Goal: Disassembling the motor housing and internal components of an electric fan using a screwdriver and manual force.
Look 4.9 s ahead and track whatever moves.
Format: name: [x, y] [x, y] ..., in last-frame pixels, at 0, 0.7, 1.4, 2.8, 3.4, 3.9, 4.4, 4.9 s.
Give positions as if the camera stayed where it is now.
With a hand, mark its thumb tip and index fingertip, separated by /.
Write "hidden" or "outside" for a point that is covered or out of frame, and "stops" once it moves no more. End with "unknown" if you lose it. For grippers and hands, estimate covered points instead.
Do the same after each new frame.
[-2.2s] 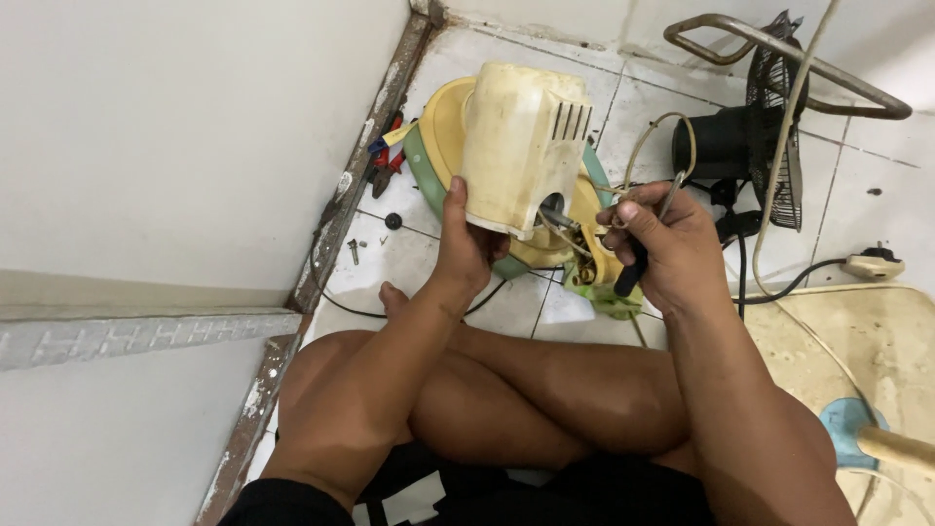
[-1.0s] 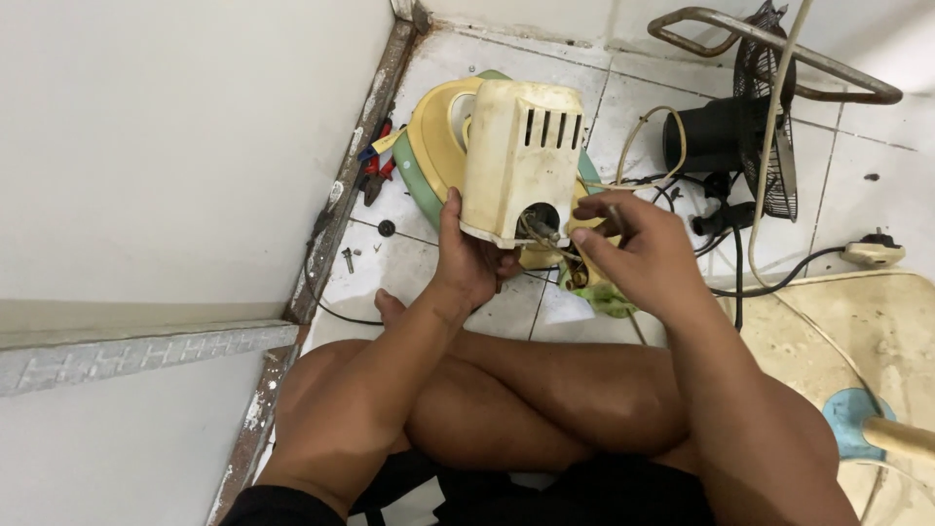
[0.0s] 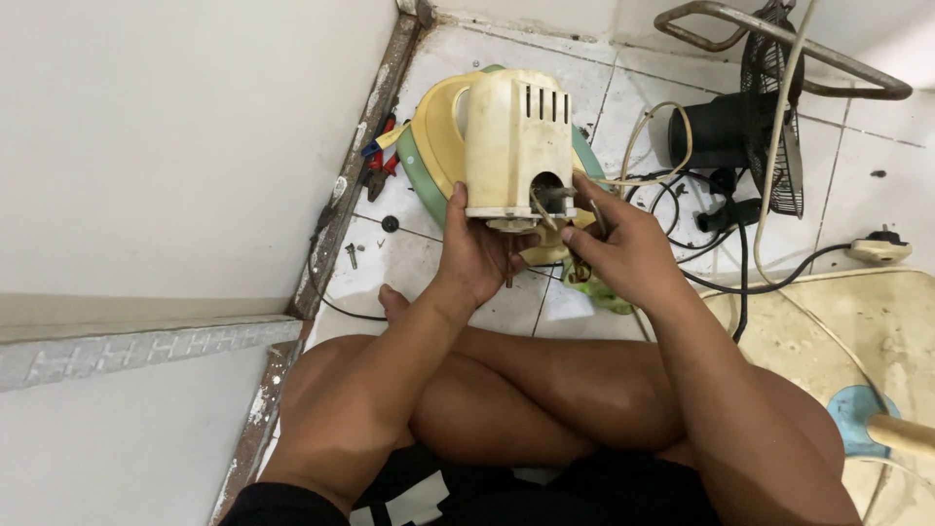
cream fan motor housing: [517, 149] [524, 140] [592, 169] [572, 216] [563, 214] [618, 196] stops
black-handled screwdriver: [599, 221] [631, 190] [628, 239] [666, 246] [662, 251] [659, 255] hidden hidden
left hand: [454, 174]/[506, 194] [483, 183]/[460, 172] [558, 248]/[499, 163] [487, 250]/[506, 176] [475, 250]/[498, 182] [510, 279]/[508, 172] [575, 272]/[550, 165] [570, 254]/[546, 174]
right hand: [569, 235]/[581, 179] [590, 213]/[635, 134] [650, 200]/[674, 110] [587, 293]/[674, 175] [565, 282]/[654, 171] [679, 233]/[711, 138] [749, 173]/[660, 150] [733, 162]/[650, 153]

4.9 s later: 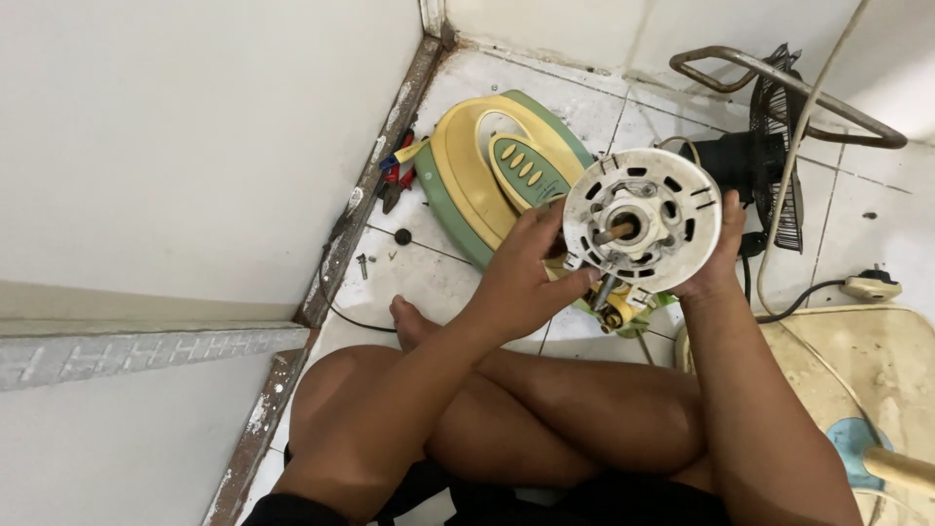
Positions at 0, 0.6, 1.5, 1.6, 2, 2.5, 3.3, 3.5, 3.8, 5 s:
cream fan motor housing: [643, 219] [625, 222] [622, 224] [620, 224] [617, 226] [633, 225] [586, 247] [586, 246] [600, 235] [575, 204]
black-handled screwdriver: hidden hidden hidden hidden [648, 284] [664, 284] [685, 263] [691, 257] [700, 248] [701, 229]
left hand: [596, 272]/[574, 194] [554, 270]/[557, 217] [554, 273]/[554, 235] [553, 272]/[555, 231] [533, 263]/[545, 213] [535, 257]/[521, 184] [512, 287]/[537, 218] [511, 282]/[539, 223] [515, 282]/[537, 214] [538, 247]/[500, 187]
right hand: [745, 195]/[665, 181] [732, 197]/[657, 182] [723, 199]/[649, 186] [721, 201]/[649, 188] [714, 214]/[640, 200] [706, 247]/[694, 177] [602, 307]/[681, 210] [604, 300]/[673, 205] [636, 276]/[693, 189] [702, 209]/[686, 184]

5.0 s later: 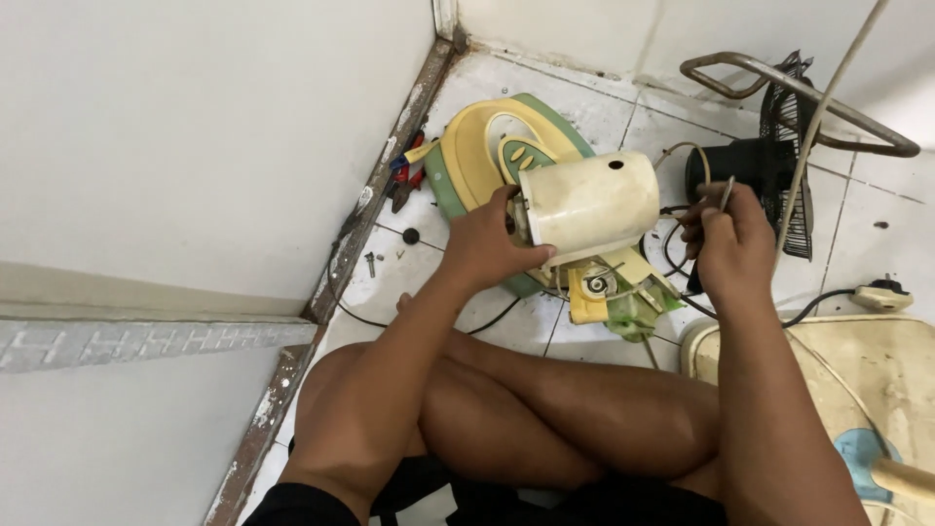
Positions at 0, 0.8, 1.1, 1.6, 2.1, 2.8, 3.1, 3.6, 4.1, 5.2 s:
cream fan motor housing: [587, 206] [606, 200] [597, 198] [582, 204] [549, 267] [555, 328] [555, 328] [555, 328] [555, 328] [545, 339]
black-handled screwdriver: [713, 234] [678, 222] [614, 249] [569, 247] [599, 242] [589, 247] [554, 240] [579, 248] [572, 261] [523, 290]
left hand: [549, 248]/[513, 188] [558, 251]/[529, 199] [572, 238]/[527, 212] [546, 238]/[532, 246] [511, 283]/[505, 270] [513, 268]/[509, 251] [509, 185]/[523, 191] [533, 249]/[546, 242] [535, 272]/[537, 235] [501, 305]/[503, 291]
right hand: [715, 213]/[699, 189] [657, 229]/[676, 194] [603, 272]/[609, 227] [567, 268]/[581, 243] [595, 260]/[608, 237] [597, 265]/[597, 240] [574, 266]/[576, 239] [596, 271]/[597, 247] [593, 279]/[588, 261] [555, 296]/[559, 308]

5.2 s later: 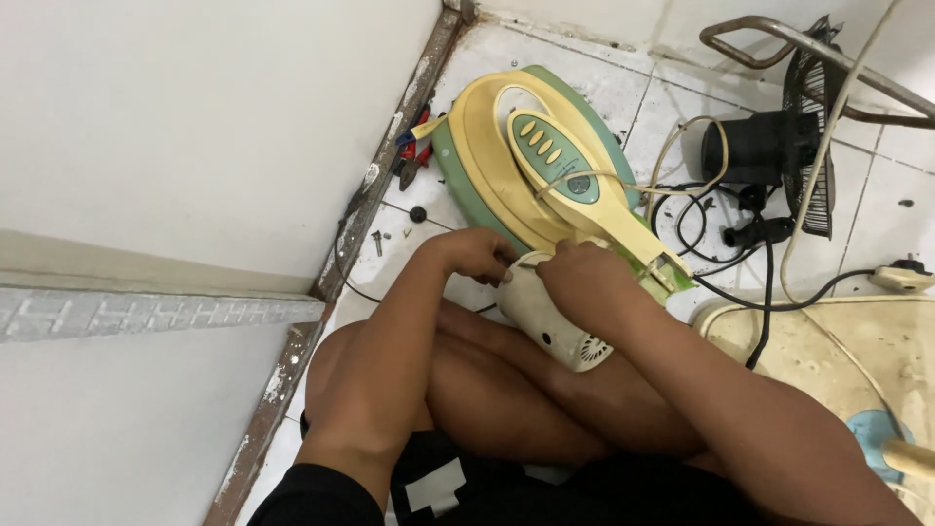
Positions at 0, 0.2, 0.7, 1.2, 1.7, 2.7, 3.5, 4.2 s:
cream fan motor housing: [552, 314] [551, 314] [555, 311] [553, 312] [566, 308] [587, 218] [592, 221] [607, 227]
black-handled screwdriver: [532, 264] [525, 262] [540, 258] [554, 254] [569, 250] [672, 259] [684, 242] [673, 223]
left hand: [508, 280]/[510, 265] [511, 278]/[514, 260] [518, 260]/[513, 250] [522, 266]/[518, 255] [521, 266]/[517, 256] [506, 162]/[458, 165] [547, 214]/[542, 154] [588, 248]/[568, 156]
right hand: [565, 271]/[569, 282] [560, 262]/[566, 287] [565, 259]/[563, 267] [502, 206]/[504, 204] [578, 252]/[590, 245] [646, 270]/[648, 225] [657, 274]/[656, 208] [675, 248]/[671, 218]

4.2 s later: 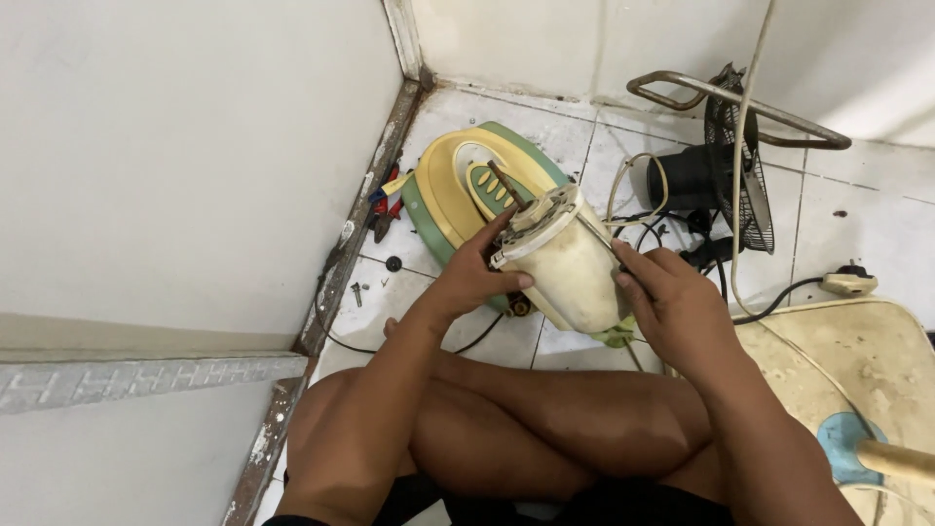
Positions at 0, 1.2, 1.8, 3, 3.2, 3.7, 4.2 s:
cream fan motor housing: [562, 263] [560, 249] [568, 252] [550, 226] [540, 225] [542, 226] [552, 225]
black-handled screwdriver: [615, 254] [603, 226] [616, 207] [569, 245] [552, 242] [542, 246] [559, 259]
left hand: [544, 282]/[521, 203] [533, 280]/[515, 210] [533, 289]/[514, 209] [542, 244]/[495, 202] [543, 242]/[494, 200] [538, 240]/[494, 204] [545, 255]/[494, 201]
right hand: [620, 276]/[613, 250] [611, 250]/[603, 222] [661, 212]/[640, 203] [581, 258]/[557, 241] [579, 261]/[551, 242] [570, 260]/[557, 251] [563, 275]/[550, 255]

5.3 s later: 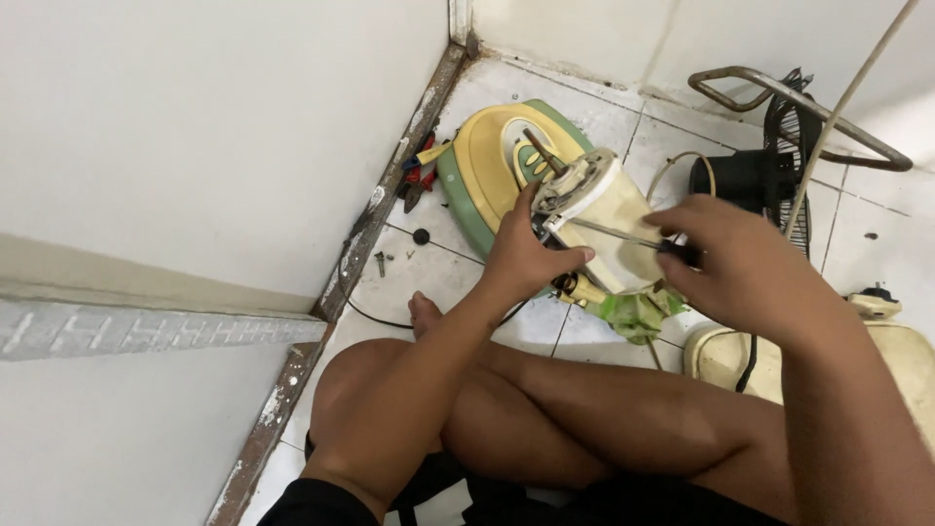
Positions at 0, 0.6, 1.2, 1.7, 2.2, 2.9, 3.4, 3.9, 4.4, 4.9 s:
cream fan motor housing: [605, 222] [603, 226] [614, 231] [613, 228] [619, 232] [605, 223] [634, 231] [605, 214] [583, 224] [595, 230]
black-handled screwdriver: [647, 243] [662, 226] [663, 207] [671, 233] [680, 238] [732, 218] [713, 208] [693, 198] [663, 216] [704, 208]
left hand: [585, 256]/[539, 183] [598, 251]/[547, 179] [585, 279]/[558, 184] [580, 271]/[552, 181] [588, 281]/[557, 180] [572, 266]/[546, 183] [595, 287]/[580, 190] [560, 249]/[549, 168] [547, 246]/[530, 185] [559, 246]/[545, 176]
right hand: [667, 265]/[654, 226] [668, 245]/[658, 220] [717, 217]/[675, 210] [691, 253]/[673, 237] [696, 250]/[687, 249] [726, 221]/[717, 234] [672, 185]/[657, 196] [658, 199]/[685, 186] [655, 217]/[655, 225] [732, 184]/[708, 203]

